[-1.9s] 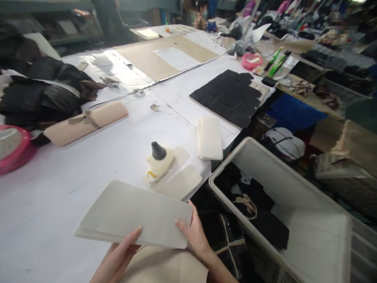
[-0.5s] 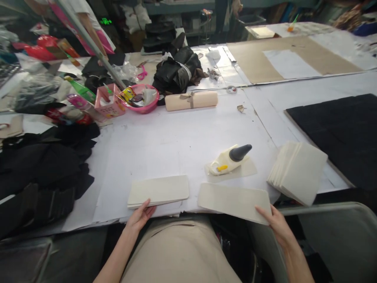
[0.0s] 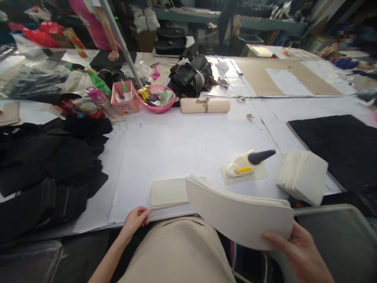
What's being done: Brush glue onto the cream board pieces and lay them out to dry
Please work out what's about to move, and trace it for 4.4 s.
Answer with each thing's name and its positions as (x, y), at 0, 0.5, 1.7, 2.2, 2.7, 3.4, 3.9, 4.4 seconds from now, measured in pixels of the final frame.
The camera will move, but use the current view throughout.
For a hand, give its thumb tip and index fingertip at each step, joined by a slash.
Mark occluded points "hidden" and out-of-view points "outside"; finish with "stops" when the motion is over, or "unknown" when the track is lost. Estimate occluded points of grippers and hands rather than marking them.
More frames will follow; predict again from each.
stack of cream board pieces: (174, 193) hidden (177, 197) (160, 197) hidden hidden hidden hidden
stack of cream board pieces: (239, 215) (176, 193) (175, 193) (157, 194) (156, 199) stops
yellow-handled glue brush: (242, 171) (242, 171) (242, 171) (242, 171) (242, 171) (240, 179) (248, 181) (249, 192)
cream board piece: hidden (176, 193) (175, 191) (157, 192) (156, 197) stops
right hand: (262, 230)/(260, 214) (199, 190)/(202, 186) (198, 187)/(205, 186) (184, 190)/(192, 185) (236, 180)/(238, 180) (237, 177)/(236, 175) (247, 181)/(246, 180) (254, 191)/(252, 192)

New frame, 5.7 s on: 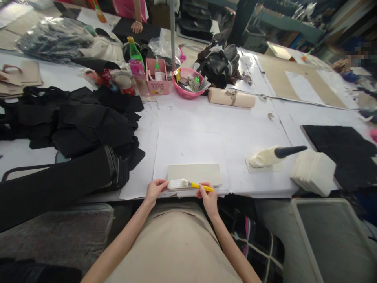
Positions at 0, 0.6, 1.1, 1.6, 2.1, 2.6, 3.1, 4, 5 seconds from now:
yellow-handled glue brush: (198, 186) (187, 188) (221, 181) (210, 180) (195, 173) (207, 181) (185, 183) (216, 193) (215, 177)
right hand: (201, 185)/(201, 186) (189, 188)/(189, 189) (220, 183)/(220, 183) (207, 181)/(207, 181) (197, 176)/(196, 176) (210, 185)/(210, 184) (187, 183)/(185, 184) (220, 197)/(217, 197) (219, 179)/(216, 177)

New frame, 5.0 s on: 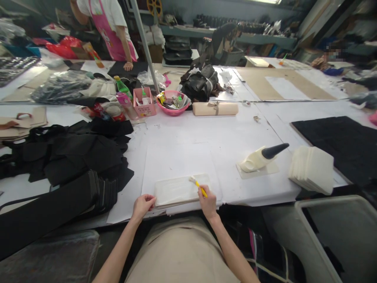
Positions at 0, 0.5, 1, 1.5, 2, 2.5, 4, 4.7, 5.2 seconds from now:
yellow-handled glue brush: (199, 187) (218, 191) (219, 193) (223, 199) (215, 199) (174, 190) (163, 194) (186, 198) (175, 200)
cream board piece: (182, 189) (185, 191) (179, 180) (172, 167) (167, 166) stops
left hand: (156, 198)/(154, 200) (158, 189)/(158, 187) unknown
right hand: (203, 189)/(201, 187) (216, 195)/(212, 189) (217, 196)/(215, 191) (219, 203)/(220, 198) (211, 204)/(213, 199) (177, 191)/(176, 191) (163, 198)/(161, 197) (189, 197)/(189, 199) (175, 204)/(174, 202)

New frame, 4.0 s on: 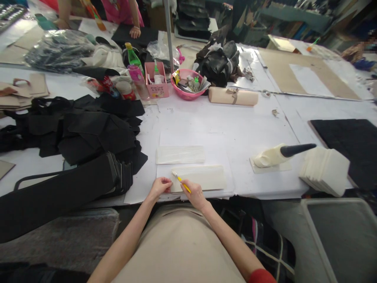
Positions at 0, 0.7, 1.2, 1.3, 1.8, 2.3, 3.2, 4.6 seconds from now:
yellow-handled glue brush: (182, 182) (205, 189) (195, 190) (191, 189) (190, 196) (233, 197) (196, 193) (227, 196)
right hand: (183, 186)/(180, 185) (209, 188)/(207, 190) (196, 194)/(194, 191) (189, 192)/(188, 190) (191, 199)/(189, 201) (231, 202)/(228, 199) (200, 197)/(198, 196) (229, 204)/(225, 202)

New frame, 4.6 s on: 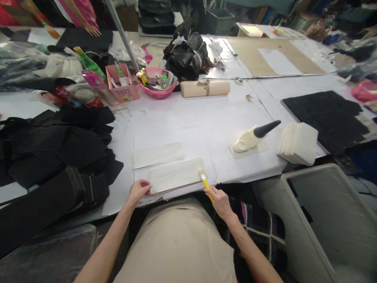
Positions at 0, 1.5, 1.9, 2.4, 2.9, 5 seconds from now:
yellow-handled glue brush: (207, 186) (203, 185) (185, 180) (181, 183) (204, 179) hidden
right hand: (208, 193)/(205, 192) (207, 193)/(204, 190) (189, 182)/(187, 181) (184, 191)/(180, 192) (204, 184)/(200, 181) unknown

